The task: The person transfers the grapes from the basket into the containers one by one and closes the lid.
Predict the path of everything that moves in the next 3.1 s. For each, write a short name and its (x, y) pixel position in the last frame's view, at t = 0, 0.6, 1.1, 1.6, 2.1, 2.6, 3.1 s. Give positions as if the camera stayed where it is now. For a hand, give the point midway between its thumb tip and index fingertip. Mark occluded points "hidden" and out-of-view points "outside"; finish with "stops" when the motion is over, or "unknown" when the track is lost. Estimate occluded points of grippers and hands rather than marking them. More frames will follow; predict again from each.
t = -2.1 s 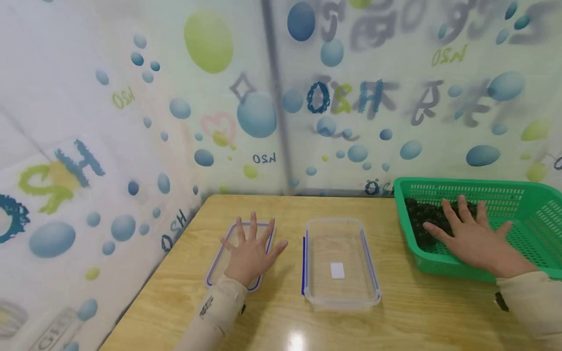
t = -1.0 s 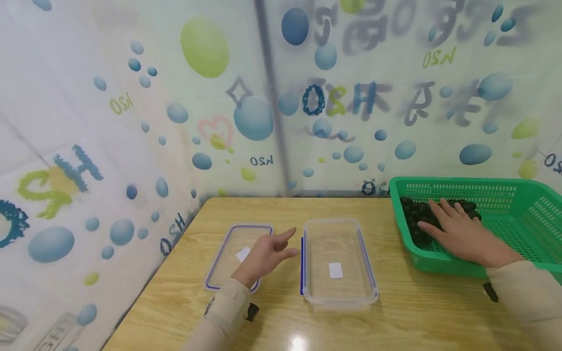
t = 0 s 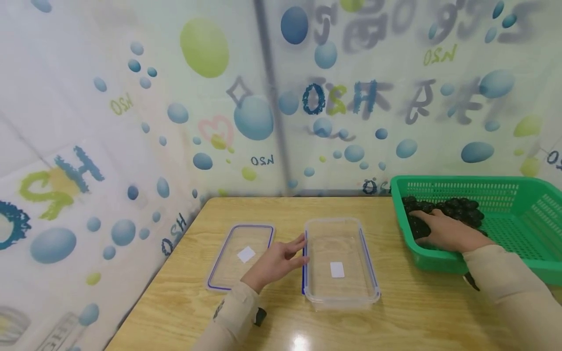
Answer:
bunch of dark grapes: (420, 218) (424, 219) (414, 186) (339, 228) (332, 241) stops
right hand: (409, 230) (416, 225) (406, 197) (339, 239) (329, 256) (325, 245) (324, 250)

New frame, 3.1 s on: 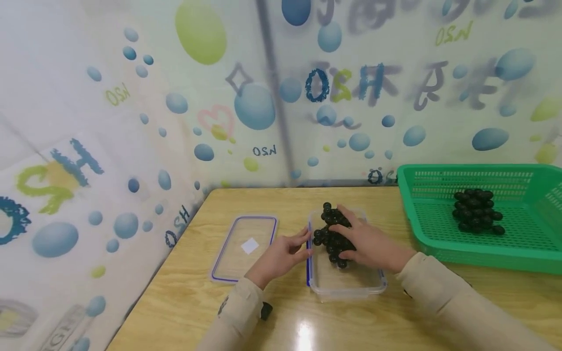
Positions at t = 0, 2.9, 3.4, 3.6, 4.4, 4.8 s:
bunch of dark grapes: (476, 212) (476, 208) (431, 164) (399, 177) (354, 224) (345, 248)
right hand: (328, 243) (465, 207) (421, 172) (392, 186) (351, 232) (337, 251)

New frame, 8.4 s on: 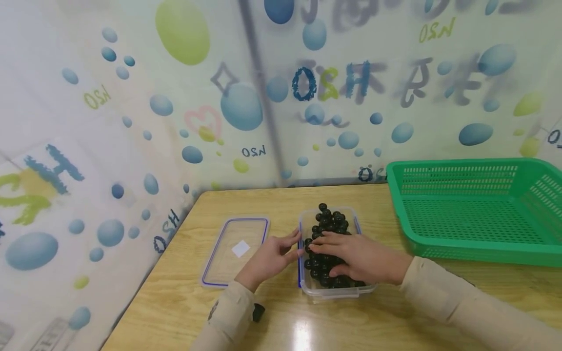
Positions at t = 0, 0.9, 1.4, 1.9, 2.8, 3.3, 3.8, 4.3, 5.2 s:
clear plastic lid with blue rim: (236, 251) (236, 251) (240, 253) (244, 250) (288, 222) (329, 229) (329, 214) (326, 174) (332, 234)
left hand: (299, 241) (209, 236) (209, 250) (213, 249) (250, 221) (288, 223) (289, 210) (281, 189) (297, 224)
right hand: (315, 261) (261, 234) (261, 235) (266, 235) (311, 210) (354, 216) (357, 202) (362, 178) (355, 222)

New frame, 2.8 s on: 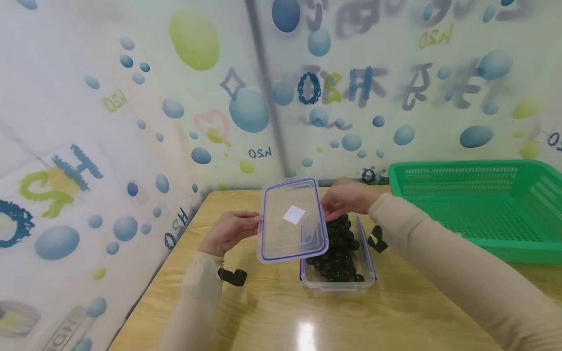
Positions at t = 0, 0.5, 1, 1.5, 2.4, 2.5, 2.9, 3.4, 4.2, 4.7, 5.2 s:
clear plastic lid with blue rim: (292, 219) (331, 226) (332, 212) (329, 173) (335, 231) (334, 232) (333, 234) (336, 239) stops
left hand: (257, 218) (293, 220) (294, 208) (287, 188) (301, 221) (301, 223) (301, 224) (305, 233) stops
right hand: (315, 208) (356, 214) (358, 200) (363, 177) (357, 219) (356, 222) (354, 224) (355, 228) (357, 235) (362, 239) (358, 236)

